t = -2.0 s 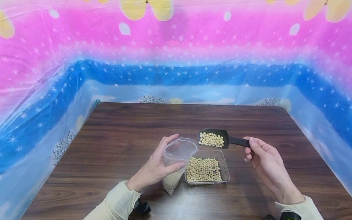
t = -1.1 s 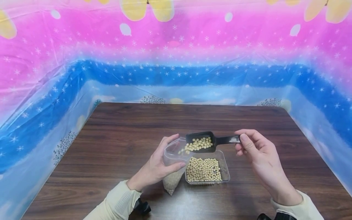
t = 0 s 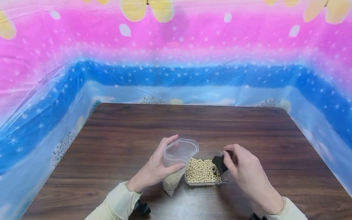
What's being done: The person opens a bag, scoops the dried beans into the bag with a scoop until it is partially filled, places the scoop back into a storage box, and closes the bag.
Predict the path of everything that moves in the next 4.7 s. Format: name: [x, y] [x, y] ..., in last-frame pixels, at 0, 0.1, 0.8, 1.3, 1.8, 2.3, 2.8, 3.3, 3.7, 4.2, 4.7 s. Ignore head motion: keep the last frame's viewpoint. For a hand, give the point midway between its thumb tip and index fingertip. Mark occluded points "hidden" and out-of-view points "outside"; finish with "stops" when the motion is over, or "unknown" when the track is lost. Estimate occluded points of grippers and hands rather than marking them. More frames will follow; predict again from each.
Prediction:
black plastic scoop: [221, 162] [221, 162] [212, 166] [207, 168] [215, 160] [222, 141] [212, 136] [207, 139] [205, 141] [223, 153] [212, 164]
right hand: [219, 149] [220, 148] [223, 153] [222, 160] [231, 155] [244, 140] [237, 135] [234, 134] [231, 136] [232, 142] [223, 153]

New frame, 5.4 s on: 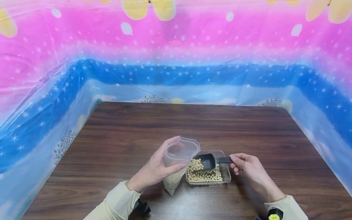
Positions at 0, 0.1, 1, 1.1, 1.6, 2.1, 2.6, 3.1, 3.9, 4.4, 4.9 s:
black plastic scoop: [208, 162] [211, 160] [221, 136] [216, 136] [207, 142] [225, 151] [222, 166] [208, 168] [211, 164] [223, 147] [213, 140]
right hand: [224, 155] [227, 154] [245, 134] [242, 133] [234, 137] [240, 138] [224, 150] [221, 157] [228, 158] [242, 144] [239, 135]

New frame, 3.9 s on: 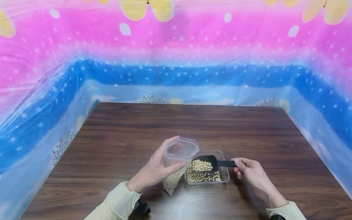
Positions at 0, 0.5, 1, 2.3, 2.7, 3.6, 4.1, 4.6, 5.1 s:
black plastic scoop: [210, 164] [222, 147] [212, 140] [221, 158] [218, 157] [207, 160] [220, 147] [218, 139] [205, 144]
right hand: [227, 157] [240, 144] [237, 135] [222, 148] [224, 144] [224, 152] [239, 145] [242, 137] [232, 137]

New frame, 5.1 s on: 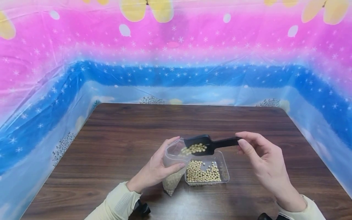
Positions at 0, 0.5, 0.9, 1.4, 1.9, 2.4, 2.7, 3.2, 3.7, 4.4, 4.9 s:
black plastic scoop: [205, 145] [221, 157] [216, 163] [208, 167] [204, 166] [215, 154] [224, 144] [210, 142] [223, 140] [208, 160] [205, 162]
right hand: [232, 137] [228, 145] [216, 152] [222, 154] [221, 157] [231, 150] [242, 143] [234, 134] [238, 135] [221, 149] [221, 153]

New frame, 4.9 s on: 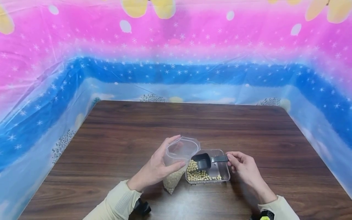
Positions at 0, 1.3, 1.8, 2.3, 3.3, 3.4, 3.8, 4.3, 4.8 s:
black plastic scoop: [205, 161] [207, 139] [221, 139] [210, 162] [193, 168] stops
clear zip bag: [178, 164] [178, 164] [177, 164] [172, 165] [160, 150] [159, 150] [159, 148] [158, 154] [159, 157]
left hand: [178, 148] [179, 148] [177, 148] [166, 136] [141, 135] [140, 136] [148, 140] [143, 143] [143, 148]
right hand: [221, 152] [236, 134] [248, 136] [227, 152] [173, 144] [172, 143] [170, 135] [172, 141] [172, 145]

